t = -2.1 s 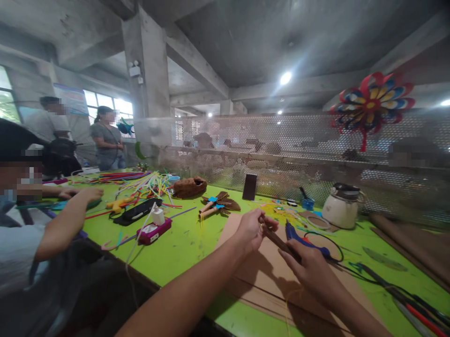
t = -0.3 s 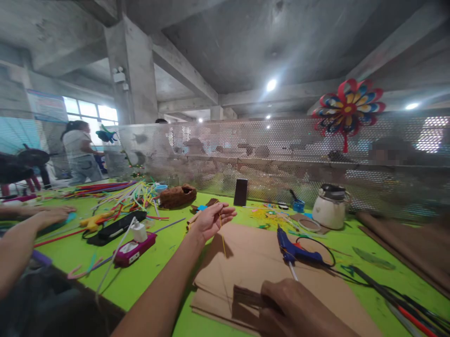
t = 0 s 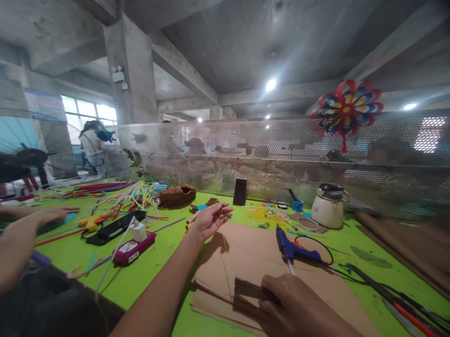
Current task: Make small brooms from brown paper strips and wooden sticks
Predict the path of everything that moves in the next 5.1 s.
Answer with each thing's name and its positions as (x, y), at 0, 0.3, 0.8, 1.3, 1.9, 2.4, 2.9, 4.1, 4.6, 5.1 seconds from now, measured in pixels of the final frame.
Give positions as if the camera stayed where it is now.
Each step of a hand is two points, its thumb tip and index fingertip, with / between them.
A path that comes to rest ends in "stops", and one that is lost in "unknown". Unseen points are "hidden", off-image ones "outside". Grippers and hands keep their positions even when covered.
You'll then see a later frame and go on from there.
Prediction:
pleated brown paper strip: (259, 292) (266, 266) (286, 238) (303, 227) (269, 243) (266, 243) (264, 235) (264, 232) (270, 229) (277, 235)
thin yellow string: (225, 245) (220, 257) hidden hidden hidden hidden hidden hidden hidden hidden
left hand: (222, 206)/(226, 206) (219, 204)/(222, 206) (213, 208)/(212, 207) (239, 213)/(235, 221) (280, 241)/(279, 245) (271, 233)/(269, 240) (267, 229)/(269, 233) (274, 238)/(278, 243) (251, 223)/(245, 240) (261, 242)/(272, 231)
right hand: (268, 302)/(271, 311) (273, 276)/(279, 284) (285, 243)/(287, 253) (298, 230)/(299, 240) (277, 252)/(271, 251) (268, 253)/(264, 245) (267, 247)/(261, 245) (270, 243)/(262, 249) (279, 238)/(285, 256) (298, 249)/(302, 263)

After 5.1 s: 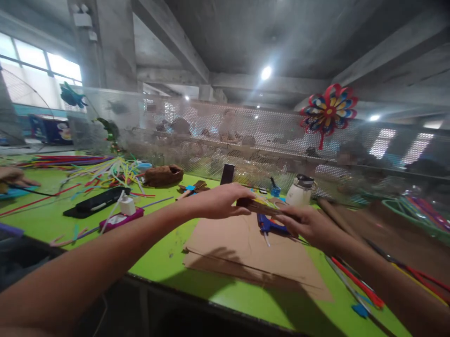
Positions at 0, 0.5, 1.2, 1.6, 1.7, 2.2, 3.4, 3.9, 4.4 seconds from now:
pleated brown paper strip: (262, 208) (252, 196) (239, 196) (247, 206) (251, 208) (258, 210) (245, 212) (240, 204) (235, 196)
thin yellow string: hidden (249, 228) (237, 224) (291, 210) (291, 210) (294, 214) (340, 223) (337, 220) (224, 236)
left hand: (249, 213)/(258, 204) (238, 197)/(232, 202) (228, 200)/(225, 202) (234, 208)/(230, 213) (238, 210)/(233, 216) (244, 214)/(242, 220) (232, 216)/(225, 221) (228, 207)/(223, 211) (226, 201)/(223, 204)
right hand: (277, 217)/(278, 229) (295, 193)/(289, 209) (319, 197)/(314, 214) (309, 209)/(312, 214) (304, 207)/(303, 213) (319, 215)/(311, 232) unknown

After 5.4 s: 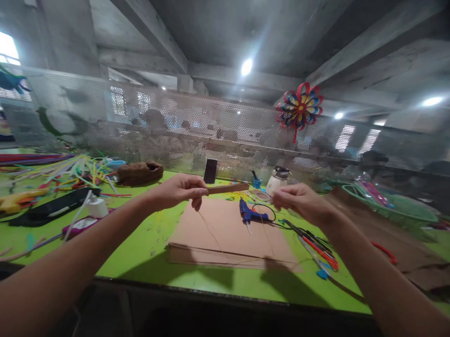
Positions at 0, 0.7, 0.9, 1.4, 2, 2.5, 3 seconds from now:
pleated brown paper strip: (222, 189) (238, 202) (245, 207) (242, 224) (245, 229) (235, 230) (226, 233)
thin yellow string: (260, 194) (280, 202) (285, 209) (285, 218) (217, 262) (224, 263) (225, 257)
left hand: (207, 194)/(205, 200) (220, 207)/(219, 212) (228, 211)/(224, 216) (226, 224)/(224, 231) (229, 220)/(236, 215) (233, 214)/(236, 220) (220, 211)/(224, 211)
right hand: (273, 195)/(273, 206) (305, 172)/(315, 188) (306, 181)/(316, 194) (304, 192)/(313, 207) (255, 242)/(256, 245) (243, 241)/(243, 249) (235, 264)/(226, 267)

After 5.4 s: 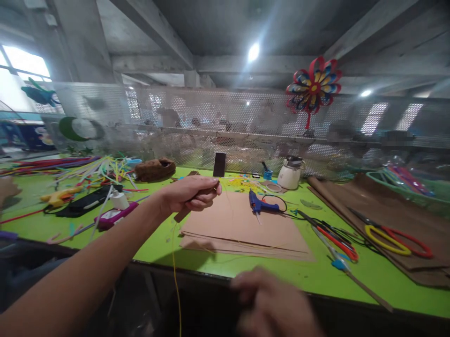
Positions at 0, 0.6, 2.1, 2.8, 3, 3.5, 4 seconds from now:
pleated brown paper strip: (194, 201) (200, 222) (186, 194) (162, 212) (160, 218) (153, 235) (163, 220)
thin yellow string: (174, 257) (242, 210) (237, 209) (237, 226) (231, 228) (217, 243) (202, 280)
left hand: (218, 183)/(218, 191) (237, 209)/(236, 225) (231, 179)/(232, 189) (218, 194)/(221, 208) (211, 203)/(212, 218) (196, 215)/(198, 232) (196, 193)/(202, 205)

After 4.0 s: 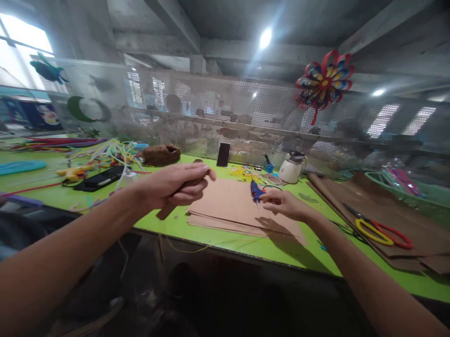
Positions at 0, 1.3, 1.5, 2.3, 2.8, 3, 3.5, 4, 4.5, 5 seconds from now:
pleated brown paper strip: (179, 192) (242, 197) (241, 193) (249, 193) (250, 197) (251, 198) (253, 198) (254, 197) (256, 196) (255, 193)
thin yellow string: (207, 246) (269, 245) (262, 241) (266, 229) (267, 219) (269, 220) (270, 217) stops
left hand: (208, 172)/(212, 183) (237, 176)/(235, 176) (236, 175)/(234, 174) (247, 192)/(247, 189) (243, 202)/(243, 202) (246, 199)/(247, 201) (245, 200)/(243, 205) (244, 198)/(242, 204) (239, 182)/(243, 197) (244, 194)/(242, 197)
right hand: (263, 206)/(259, 203) (266, 215)/(264, 204) (244, 203)/(243, 193) (255, 197)/(252, 201) (254, 201)/(248, 198) (256, 200)/(249, 199) (260, 198)/(263, 205) (265, 197)/(267, 202) (266, 194)/(265, 199) (264, 193)/(262, 197)

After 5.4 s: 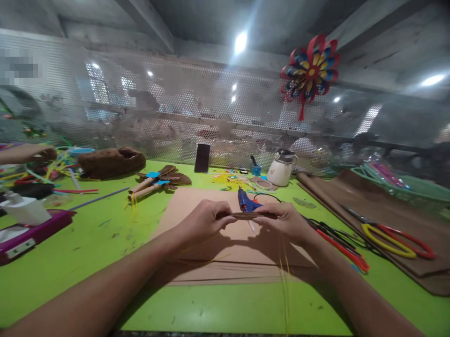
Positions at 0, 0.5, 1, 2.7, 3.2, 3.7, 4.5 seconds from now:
pleated brown paper strip: (247, 216) (250, 214) (247, 209) (228, 226) (205, 252) (201, 224) (231, 215)
thin yellow string: (284, 258) (283, 251) (278, 246) (318, 328) (309, 327) (283, 301) (251, 243)
left hand: (234, 219)/(232, 224) (233, 217)/(229, 222) (227, 214)/(232, 209) unknown
right hand: (256, 221)/(252, 218) (261, 220)/(257, 217) (264, 215)/(257, 210) (247, 236)/(236, 228) (227, 253)/(222, 253) (222, 226)/(221, 230) (233, 217)/(231, 224)

